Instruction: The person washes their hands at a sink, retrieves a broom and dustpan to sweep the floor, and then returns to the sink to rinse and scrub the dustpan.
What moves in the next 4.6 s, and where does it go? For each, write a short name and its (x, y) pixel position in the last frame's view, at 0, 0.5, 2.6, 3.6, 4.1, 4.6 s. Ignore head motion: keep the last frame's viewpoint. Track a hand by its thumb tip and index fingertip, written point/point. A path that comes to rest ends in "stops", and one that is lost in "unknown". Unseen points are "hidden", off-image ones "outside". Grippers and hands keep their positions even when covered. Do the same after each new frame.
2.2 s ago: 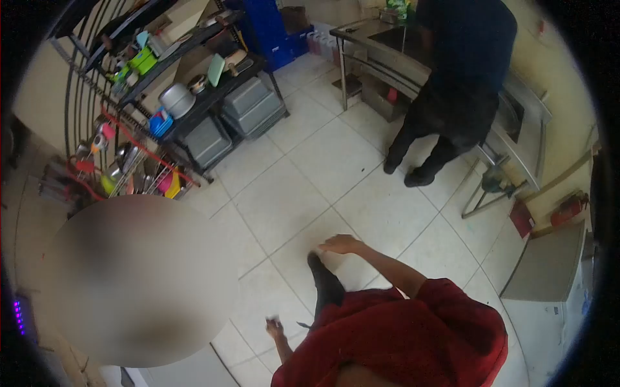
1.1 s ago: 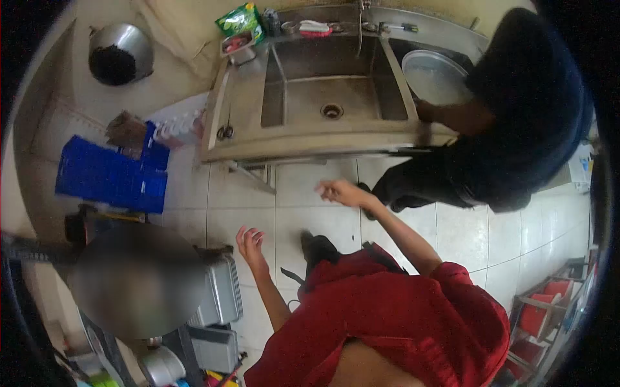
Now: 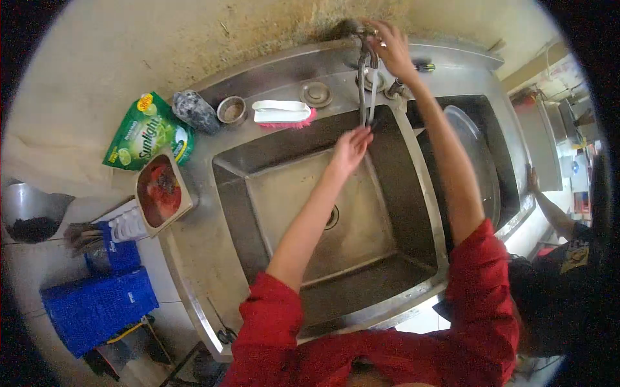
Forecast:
left hand: (355, 129)/(362, 127) (361, 73)/(373, 73) (389, 321)/(395, 321) outside outside outside
right hand: (378, 39)/(378, 25) (365, 68)/(362, 73) outside/(378, 386) outside outside outside

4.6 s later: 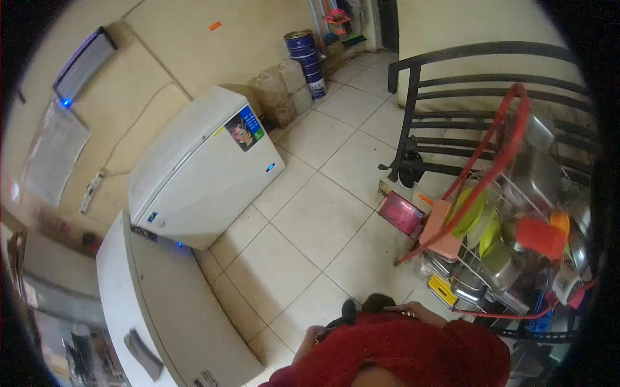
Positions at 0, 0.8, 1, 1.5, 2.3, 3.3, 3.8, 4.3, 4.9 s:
pink broom with pale blue handle: (332, 10) (332, 10) (332, 10) (332, 10) (332, 10) outside outside (325, 11) (319, 22)
orange long-handled dustpan: (340, 26) (340, 26) (340, 26) (340, 26) (340, 26) (337, 22) (338, 21) (338, 50) (327, 86)
left hand: (327, 323)/(326, 326) (308, 141)/(304, 145) (310, 112)/(309, 120) (326, 60)/(328, 65) (331, 42)/(331, 45) (350, 44)/(352, 46) outside outside (322, 27)/(320, 31)
right hand: (387, 310)/(394, 312) (355, 90)/(355, 91) (359, 101)/(361, 108) (365, 75)/(366, 78) outside outside outside (326, 8)/(317, 9) (320, 21)/(318, 23)

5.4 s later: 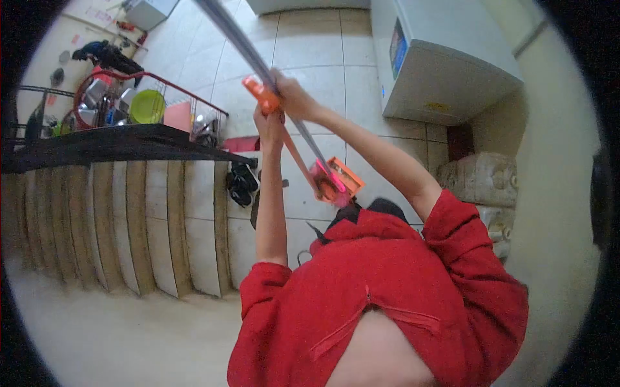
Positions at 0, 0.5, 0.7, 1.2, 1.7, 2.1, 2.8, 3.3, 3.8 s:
pink broom with pale blue handle: (302, 131) (274, 32) outside outside outside outside outside outside outside
orange long-handled dustpan: (336, 180) (300, 114) (280, 81) (242, 61) (231, 70) (237, 76) (196, 46) (189, 43) (180, 36)
left hand: (272, 96)/(274, 94) (208, 44)/(205, 42) (186, 35)/(181, 33) (194, 27)/(190, 25) (184, 42)/(185, 40) (199, 47)/(198, 44) (175, 30)/(175, 28) (158, 31)/(160, 30) (145, 23)/(147, 21)
right hand: (266, 91)/(268, 80) outside outside outside outside outside outside outside outside

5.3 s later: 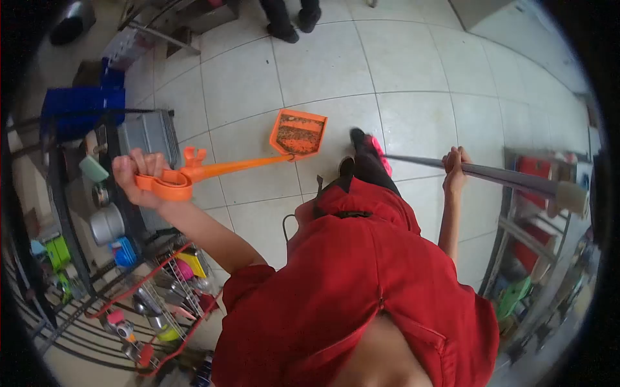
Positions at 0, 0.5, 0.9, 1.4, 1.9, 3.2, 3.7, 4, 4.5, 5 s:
pink broom with pale blue handle: (426, 162) (360, 19) outside (135, 58) (108, 105) (114, 98) stops
orange long-handled dustpan: (297, 134) (181, 22) (137, 27) (90, 79) (79, 113) hidden hidden hidden hidden hidden
left hand: (124, 160)/(129, 175) (37, 132)/(42, 139) (37, 135)/(42, 140) (50, 156)/(54, 162) (47, 172)/(56, 184) unknown
right hand: (455, 145)/(458, 162) outside outside (99, 63)/(103, 60) (79, 116)/(82, 112) unknown

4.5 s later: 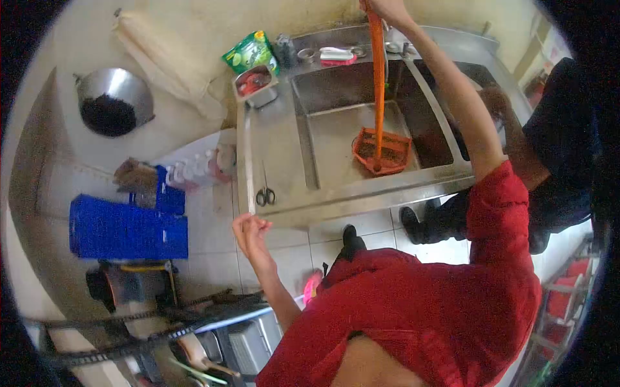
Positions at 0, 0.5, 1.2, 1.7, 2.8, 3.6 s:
orange long-handled dustpan: (381, 151) (358, 59) (397, 37) (394, 39) (388, 43) (363, 65)
left hand: (250, 219)/(247, 213) (320, 70)/(317, 67) (374, 30)/(372, 33) unknown
right hand: outside outside (377, 10)/(379, 10) unknown

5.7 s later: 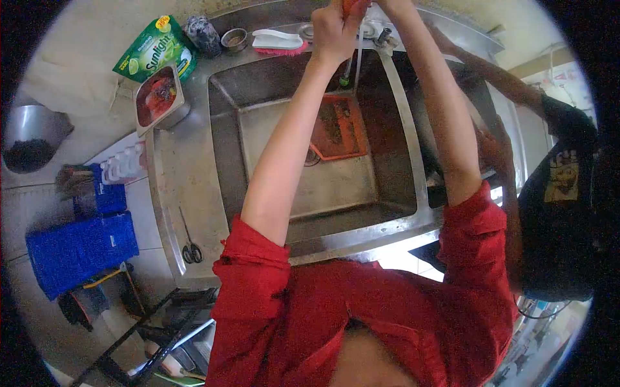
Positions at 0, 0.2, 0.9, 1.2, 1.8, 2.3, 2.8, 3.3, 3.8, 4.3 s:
orange long-handled dustpan: (337, 127) (339, 124) (337, 109) (333, 113) (339, 123) (343, 136) (346, 111) (355, 89) (363, 68) (367, 68)
left hand: outside outside outside outside outside outside/(344, 0) (353, 7)/(352, 10) (340, 10)/(340, 25) (338, 14)/(336, 19) (327, 12)/(331, 22)

